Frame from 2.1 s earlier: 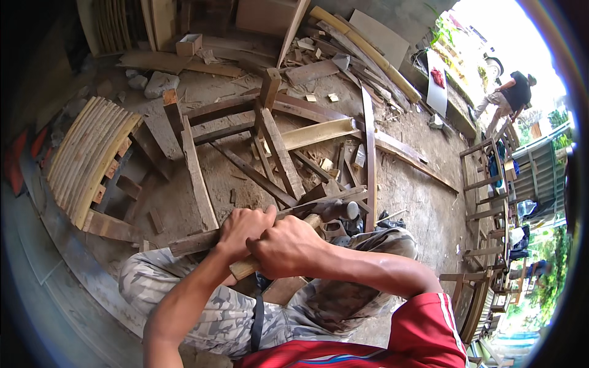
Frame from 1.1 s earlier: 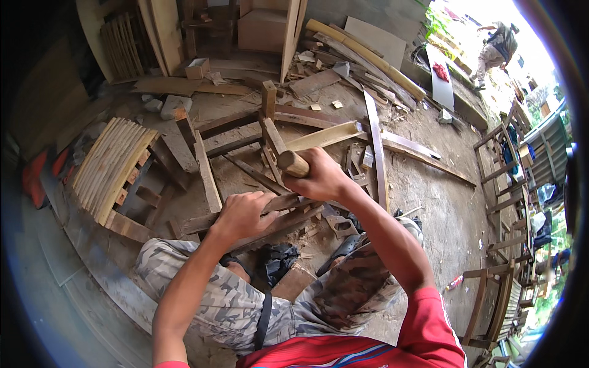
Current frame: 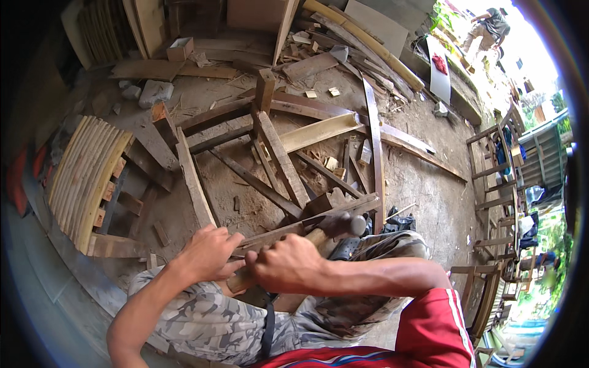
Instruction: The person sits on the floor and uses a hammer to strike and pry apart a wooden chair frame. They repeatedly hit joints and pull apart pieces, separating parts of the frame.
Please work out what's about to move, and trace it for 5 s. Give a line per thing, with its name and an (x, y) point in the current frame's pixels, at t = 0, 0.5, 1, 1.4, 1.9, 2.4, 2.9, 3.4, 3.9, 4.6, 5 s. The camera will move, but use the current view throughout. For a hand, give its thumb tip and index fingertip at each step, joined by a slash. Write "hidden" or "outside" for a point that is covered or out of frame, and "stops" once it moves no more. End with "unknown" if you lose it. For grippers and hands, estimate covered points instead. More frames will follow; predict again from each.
claw hammer with wooden handle: (313, 239) (315, 207) (387, 231) (317, 277) (304, 278) (334, 277) (347, 196) (315, 198) (327, 185) (306, 209) (287, 220)
long narrow wooden slat: (276, 236) (267, 222) (284, 210) (282, 207) (278, 196) (279, 216) (256, 226) (253, 230) (267, 221) (304, 213) (296, 213)
left hand: (241, 260)/(233, 242) (234, 251)/(228, 229) (246, 252)/(231, 218) (271, 230)/(262, 202) (262, 214)/(252, 198) (271, 236)/(260, 209) (237, 252)/(222, 222) (238, 251)/(225, 233) (233, 252)/(217, 237) (232, 255)/(224, 240) (218, 259)/(216, 244)
right hand: (258, 268)/(262, 258) (266, 219)/(268, 212) (389, 203)/(393, 219) (319, 257)/(316, 271) (296, 273)/(301, 286) (333, 261)/(337, 276) (325, 181)/(342, 192) (269, 215)/(280, 205) (282, 198)/(287, 186) (244, 237)/(249, 223) (228, 244)/(237, 239)

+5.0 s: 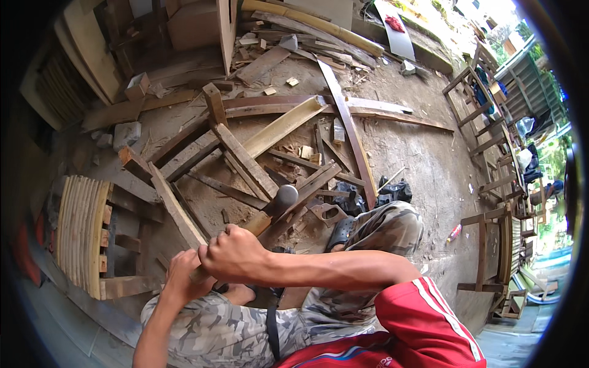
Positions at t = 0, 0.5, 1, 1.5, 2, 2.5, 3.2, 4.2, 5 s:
claw hammer with wooden handle: (260, 224) (255, 229) (254, 218) (345, 179) (305, 276) (300, 284) (313, 288) (315, 302) (344, 211)
long narrow wooden slat: (271, 213) (266, 216) (266, 213) (257, 213) (256, 215) (256, 226) (279, 203) (269, 199) (275, 196)
left hand: (210, 274)/(204, 261) (214, 281)/(207, 263) (215, 271)/(208, 251) (216, 263)/(207, 240) (251, 245)/(234, 213) (248, 242)/(242, 224) (268, 214)/(268, 196) (259, 198)/(255, 182) (259, 184)/(259, 180)
right hand: (211, 259)/(218, 252) (211, 259)/(218, 254) (208, 255)/(214, 248) (352, 136)/(358, 145) (303, 257)/(305, 273) (299, 276)/(302, 284) (327, 303)/(320, 294) (353, 315)/(343, 307) (352, 241)/(356, 210)

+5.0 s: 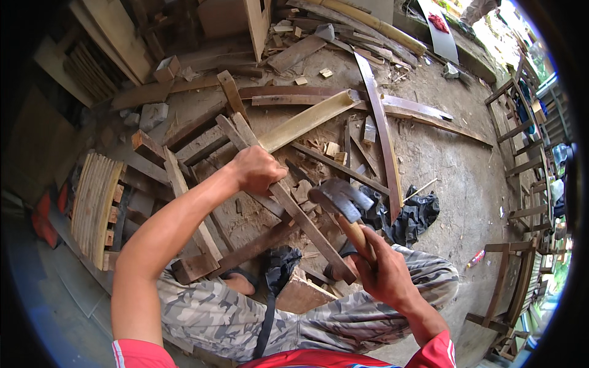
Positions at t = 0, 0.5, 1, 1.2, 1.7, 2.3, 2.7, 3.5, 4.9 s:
claw hammer with wooden handle: (350, 225) (360, 209) (343, 218) (365, 205) (376, 201) (391, 189) (383, 185) (361, 233) (351, 240)
long narrow wooden slat: (283, 196) (285, 195) (284, 194) (283, 196) (279, 196) (247, 223) (263, 216) (272, 213) (277, 210)
left hand: (268, 182)/(268, 178) (270, 179)/(266, 177) (266, 178)/(266, 176) (267, 178)/(266, 176) (264, 181)/(261, 180) (252, 237)/(232, 217) (270, 231)/(244, 210) (267, 215)/(265, 210) (262, 214)/(261, 211)
right hand: (354, 261)/(363, 226) (359, 248)/(371, 210) (348, 254)/(355, 218) (362, 248)/(376, 209) (375, 232)/(380, 211) (386, 217)/(388, 197) (378, 226)/(385, 197) (345, 274)/(363, 240) (351, 268)/(348, 255)

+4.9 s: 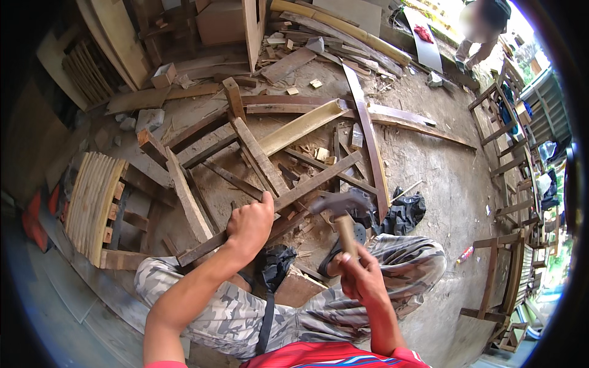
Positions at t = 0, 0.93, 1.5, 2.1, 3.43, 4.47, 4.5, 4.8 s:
claw hammer with wooden handle: (345, 228) (338, 234) (368, 251) (361, 223) (351, 192) (344, 228) (347, 227) (367, 220)
left hand: (262, 209)/(261, 206) (257, 209)/(257, 203) (260, 223)/(257, 203) (274, 218)/(259, 198) (260, 213)/(259, 202) (267, 218)/(262, 204) (269, 218)/(262, 203) (276, 221)/(266, 203)
right hand: (347, 253)/(343, 243) (338, 262)/(335, 251) (362, 271)/(362, 262) (355, 260)/(362, 236) (341, 242)/(353, 201) (335, 257)/(350, 231) (335, 257)/(350, 233) (352, 253)/(367, 230)

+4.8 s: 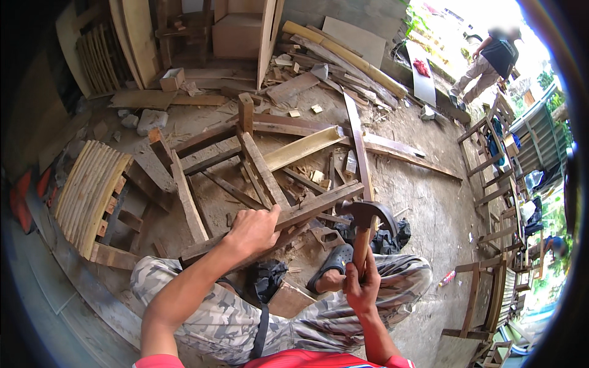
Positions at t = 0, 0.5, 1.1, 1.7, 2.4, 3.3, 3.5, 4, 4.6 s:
claw hammer with wooden handle: (363, 237) (344, 224) (376, 225) (377, 242) (369, 225) (335, 215) (340, 217) (345, 206) (342, 212)
long narrow wooden slat: (279, 219) (276, 225) (279, 223) (288, 222) (281, 205) stops
left hand: (277, 233)/(270, 216) (268, 226)/(270, 218) (270, 223)/(271, 218) (289, 235)/(284, 222) (270, 212)/(267, 193) (275, 204)/(272, 192) (275, 200)/(273, 191) (273, 193)/(272, 189) (272, 194)/(274, 189)
right hand: (348, 267)/(362, 246) (341, 261)/(353, 229) (350, 264)/(370, 237) (361, 271)/(374, 252) (366, 258)/(375, 230) (346, 252)/(351, 218) (346, 248)/(351, 214) (350, 242)/(357, 210) (350, 244)/(355, 216)

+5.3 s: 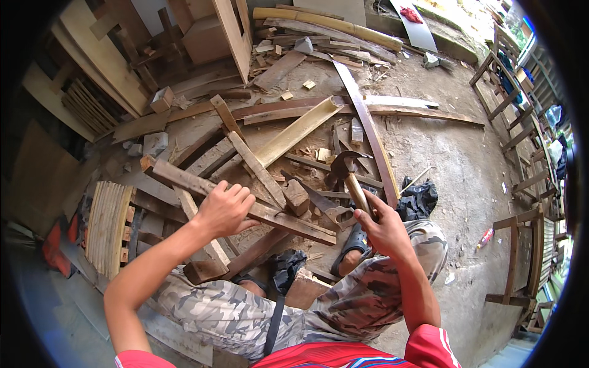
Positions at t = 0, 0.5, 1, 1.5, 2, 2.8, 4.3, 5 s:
claw hammer with wooden handle: (354, 187) (361, 171) (335, 189) (321, 181) (323, 180) (334, 184) (331, 225) (327, 221)
long narrow wooden slat: (244, 206) (265, 220) (267, 216) (266, 221) (269, 220) (271, 219) stops
left hand: (256, 225)/(245, 204) (270, 233)/(248, 219) (278, 225)/(256, 215) (258, 224)/(258, 215) stops
right hand: (356, 212)/(363, 191) (361, 200)/(368, 177) (343, 230)/(348, 195) (335, 230)/(337, 182) (333, 236)/(337, 186) (338, 231)/(346, 190) (337, 257)/(348, 222) (331, 258)/(337, 221)

